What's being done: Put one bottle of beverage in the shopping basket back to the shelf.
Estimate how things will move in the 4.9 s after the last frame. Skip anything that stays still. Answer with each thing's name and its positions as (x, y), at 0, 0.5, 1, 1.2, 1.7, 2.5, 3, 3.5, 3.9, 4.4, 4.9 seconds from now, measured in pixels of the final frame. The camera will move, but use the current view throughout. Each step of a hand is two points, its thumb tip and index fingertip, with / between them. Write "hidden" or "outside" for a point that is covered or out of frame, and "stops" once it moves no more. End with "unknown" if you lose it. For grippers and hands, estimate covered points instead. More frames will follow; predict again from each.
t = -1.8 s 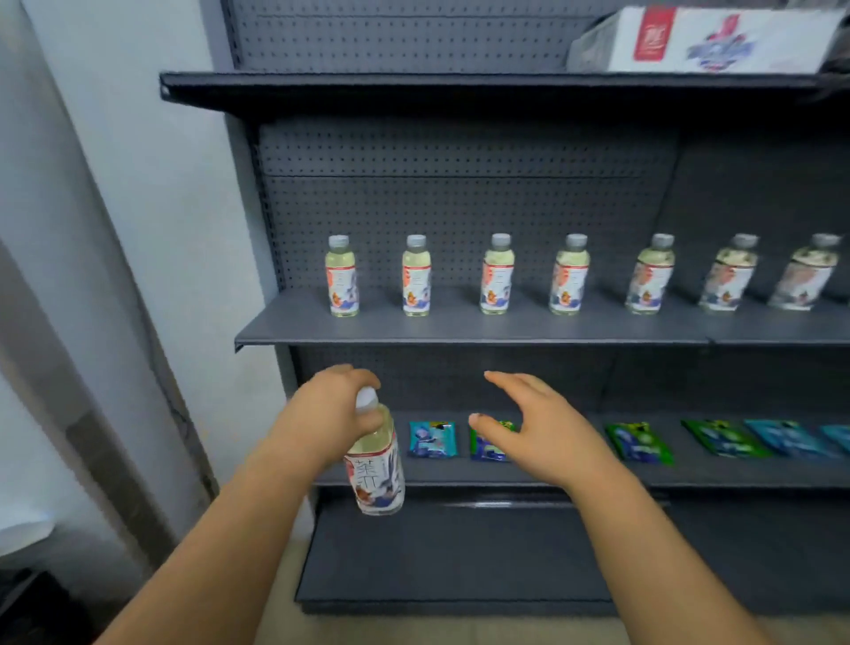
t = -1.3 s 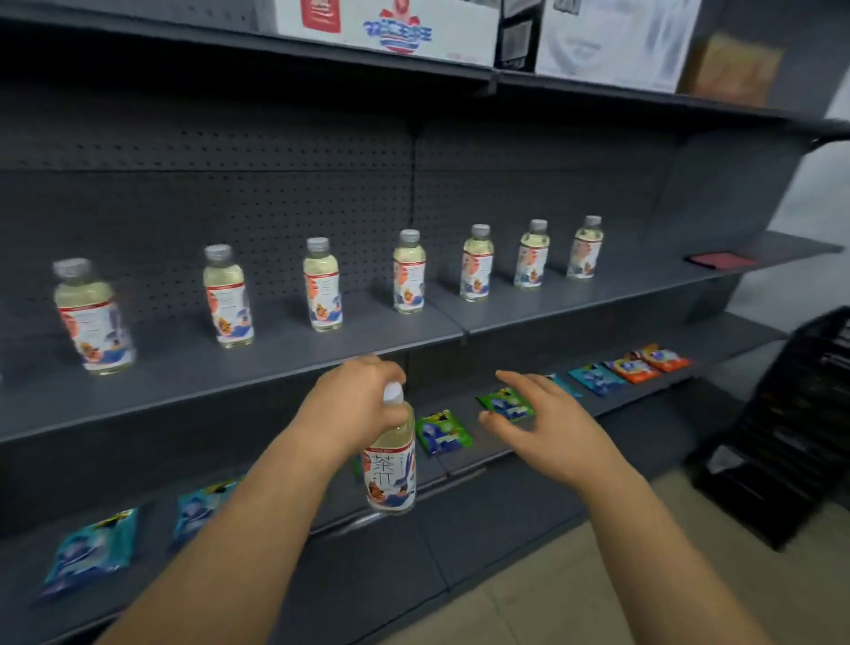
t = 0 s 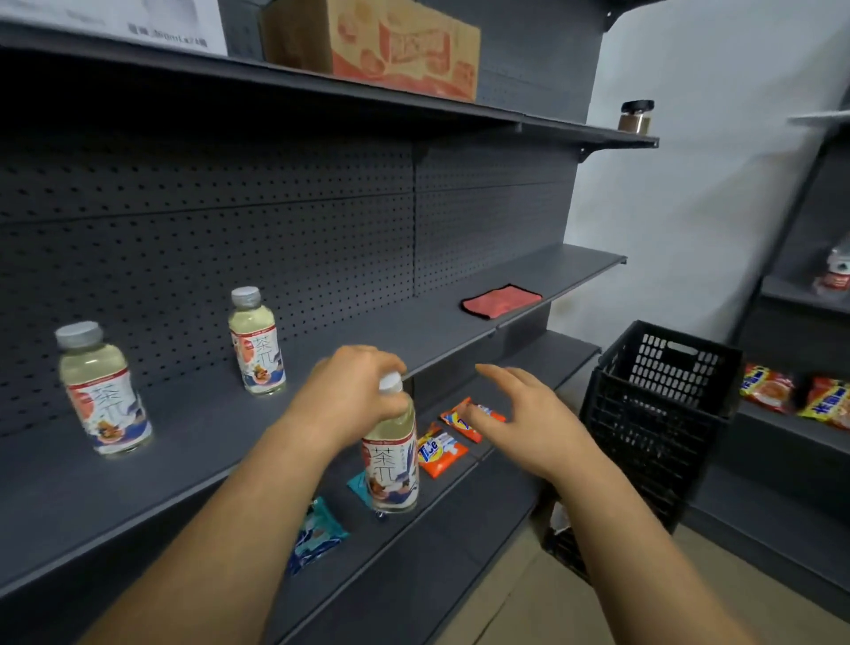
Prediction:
tea bottle with white cap: (390, 447) (403, 318) (397, 302) (393, 299) (386, 298) (394, 288) (377, 299) (379, 301) (380, 301) (373, 307) (373, 307)
left hand: (403, 397)/(404, 366) (407, 284)/(398, 270) (394, 273)/(380, 265) (388, 271)/(374, 264) (380, 270)/(367, 264) (349, 275)/(328, 259) (265, 297)/(240, 281) (268, 298)/(251, 284) (269, 298)/(251, 282) (258, 297)/(221, 282) (82, 385)/(41, 359)
right hand: (461, 404)/(476, 359) (443, 298)/(445, 274) (430, 278)/(420, 260) (429, 274)/(418, 257) (433, 277)/(422, 262) (406, 278)/(393, 260) (366, 272)/(355, 257) (370, 270)/(357, 258) (370, 271)/(359, 257) (344, 263)/(339, 238) (181, 356)/(179, 318)

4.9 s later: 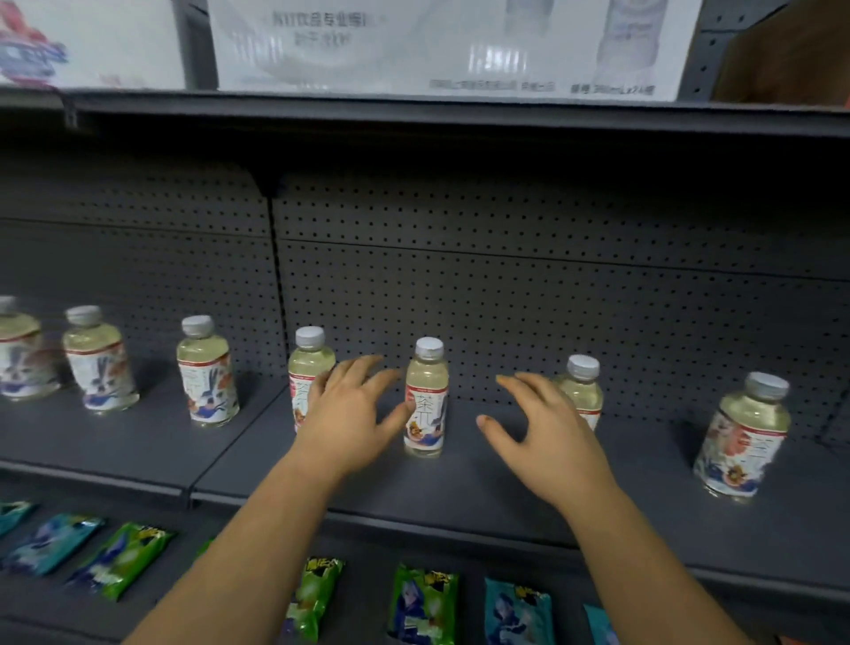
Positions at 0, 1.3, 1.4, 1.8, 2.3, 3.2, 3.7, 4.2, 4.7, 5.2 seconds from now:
left hand: (409, 399)/(399, 364) (323, 343)/(323, 322) (324, 345)/(324, 324) (326, 348)/(320, 313) (187, 350)/(187, 326) (89, 317)/(98, 303) (86, 317)/(97, 300) (80, 325)/(89, 298) (42, 334)/(54, 300) outside
right hand: (483, 412)/(498, 370) (424, 358)/(427, 335) (423, 359)/(427, 337) (409, 356)/(430, 326) (259, 346)/(271, 317) (185, 329)/(207, 309) (183, 330)/(203, 309) (179, 332)/(203, 310) (147, 317)/(191, 290) outside/(38, 285)

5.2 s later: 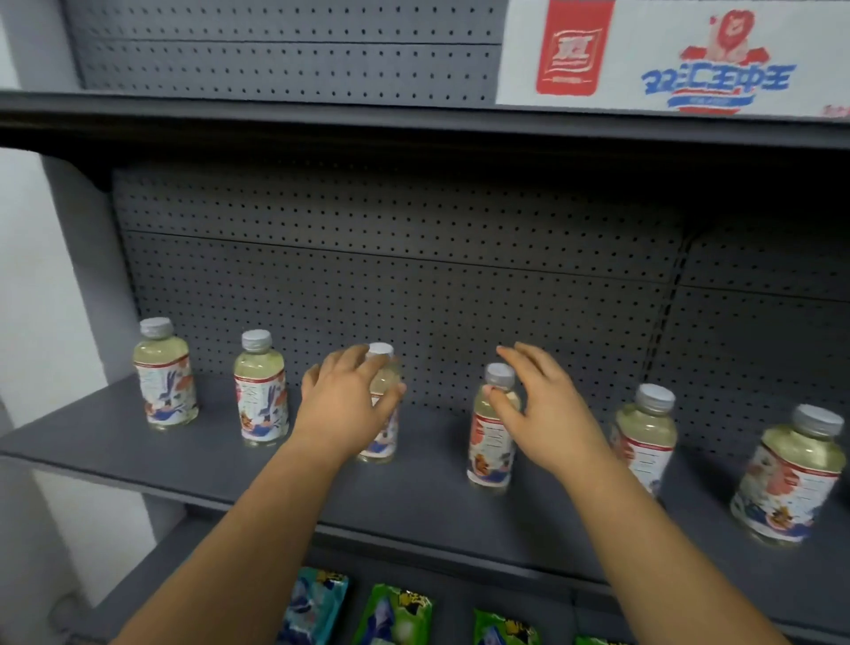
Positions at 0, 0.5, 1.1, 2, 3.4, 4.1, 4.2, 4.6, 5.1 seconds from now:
tea bottle with white cap: (165, 374) (165, 374) (165, 374) (165, 381) (124, 377) stops
left hand: (399, 380)/(386, 351) (279, 334)/(274, 311) (273, 350)/(279, 328) (178, 326)/(172, 304) (198, 323)/(197, 306) (234, 340)/(240, 323) (235, 347)/(245, 330) (270, 399)/(286, 363) (384, 533)/(394, 468)
right hand: (488, 383)/(500, 343) (348, 350)/(375, 320) (363, 356)/(380, 335) (359, 364)/(385, 339) (367, 363)/(388, 342) (351, 360)/(385, 330) (351, 369)/(385, 337) (349, 445)/(395, 395) (459, 598)/(515, 533)

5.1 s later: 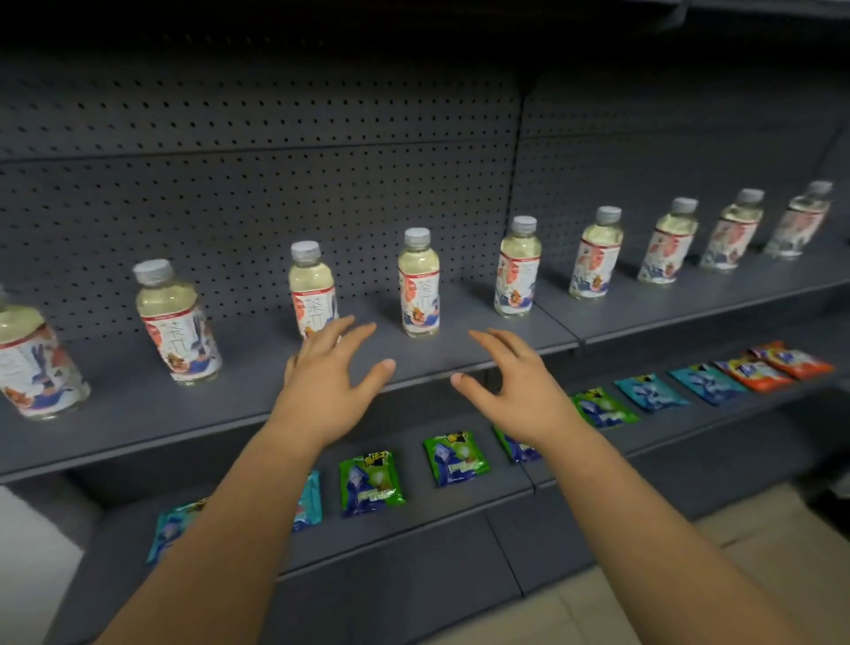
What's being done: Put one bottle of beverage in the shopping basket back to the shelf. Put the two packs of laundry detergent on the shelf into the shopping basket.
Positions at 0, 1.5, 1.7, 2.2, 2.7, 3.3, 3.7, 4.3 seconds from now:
left hand: (390, 358)/(373, 320) outside outside outside outside/(819, 357) (784, 361)/(755, 349) (781, 367)/(744, 350) (764, 366)/(743, 357)
right hand: (457, 372)/(473, 327) outside outside outside outside (791, 359)/(776, 343) (783, 367)/(763, 343) (779, 363)/(766, 348)

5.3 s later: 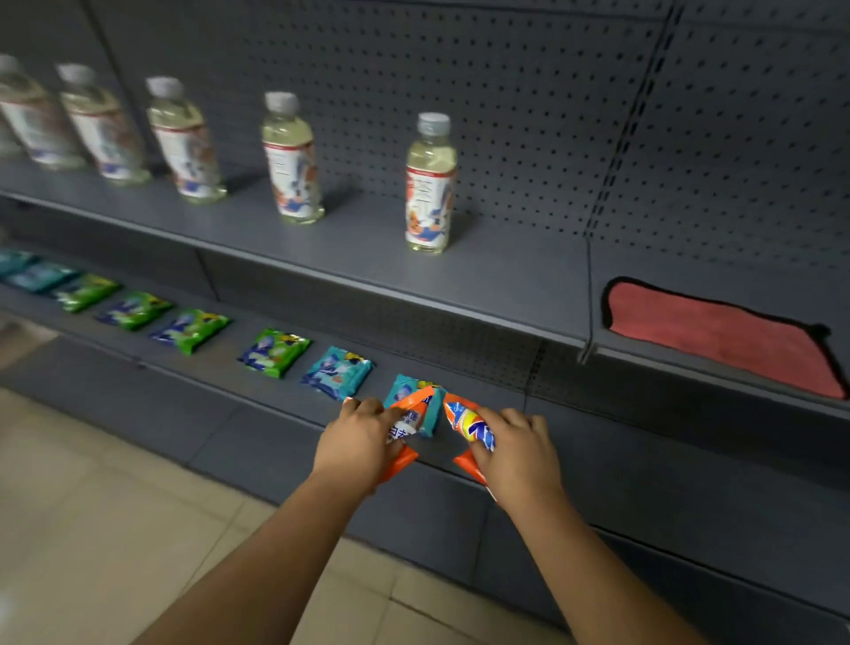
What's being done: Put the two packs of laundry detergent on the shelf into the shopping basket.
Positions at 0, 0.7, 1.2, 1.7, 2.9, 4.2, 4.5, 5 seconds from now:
orange Tide detergent pack: (396, 431) outside outside outside outside outside outside outside
orange Tide detergent pack: (474, 438) (10, 370) outside outside outside outside outside outside
left hand: (405, 435)/(403, 406) outside outside outside outside outside outside outside
right hand: (472, 434)/(477, 398) outside/(4, 330) outside outside outside outside outside outside

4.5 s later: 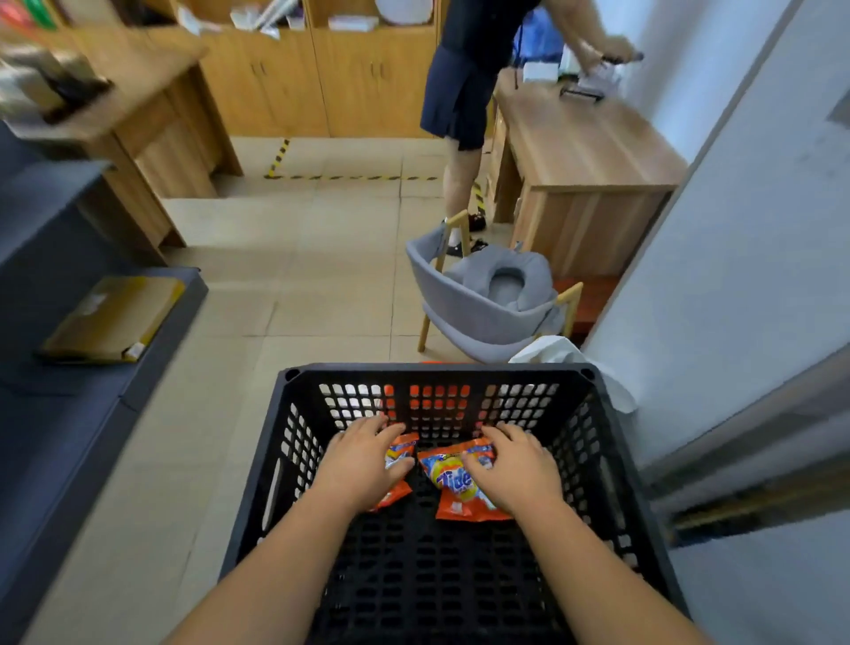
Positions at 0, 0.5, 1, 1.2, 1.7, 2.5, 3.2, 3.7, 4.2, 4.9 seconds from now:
orange Tide detergent pack: (392, 468) (376, 554) (376, 554) hidden hidden hidden hidden hidden hidden hidden
orange Tide detergent pack: (466, 480) (460, 522) (460, 522) hidden hidden hidden hidden hidden hidden hidden
left hand: (411, 452)/(402, 415) (488, 552)/(491, 474) unknown
right hand: (463, 448)/(484, 421) (535, 608)/(600, 540) unknown

